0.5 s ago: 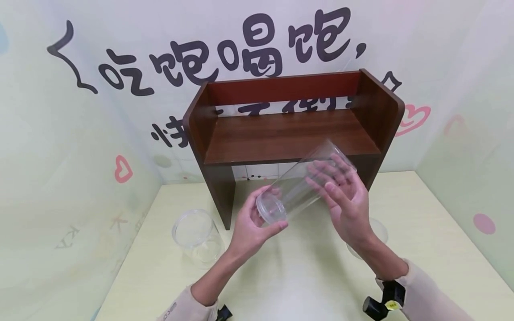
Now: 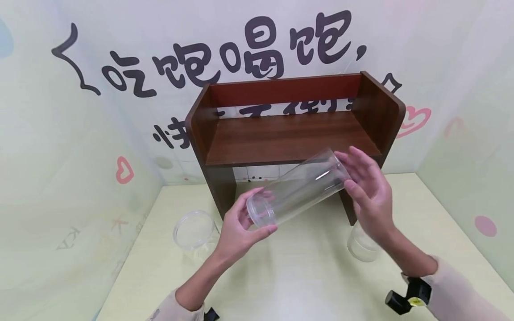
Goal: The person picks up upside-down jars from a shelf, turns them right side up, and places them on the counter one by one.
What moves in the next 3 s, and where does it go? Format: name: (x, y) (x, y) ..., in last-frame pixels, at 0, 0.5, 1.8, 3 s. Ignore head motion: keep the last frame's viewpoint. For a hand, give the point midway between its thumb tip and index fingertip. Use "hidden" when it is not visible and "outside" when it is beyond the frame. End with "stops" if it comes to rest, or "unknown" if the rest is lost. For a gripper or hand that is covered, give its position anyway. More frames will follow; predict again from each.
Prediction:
tall clear plastic jar with lid: (297, 188) (288, 196) (262, 228) (265, 231)
left hand: (263, 208) (251, 209) (253, 213) (263, 216)
right hand: (339, 165) (346, 148) (367, 110) (367, 109)

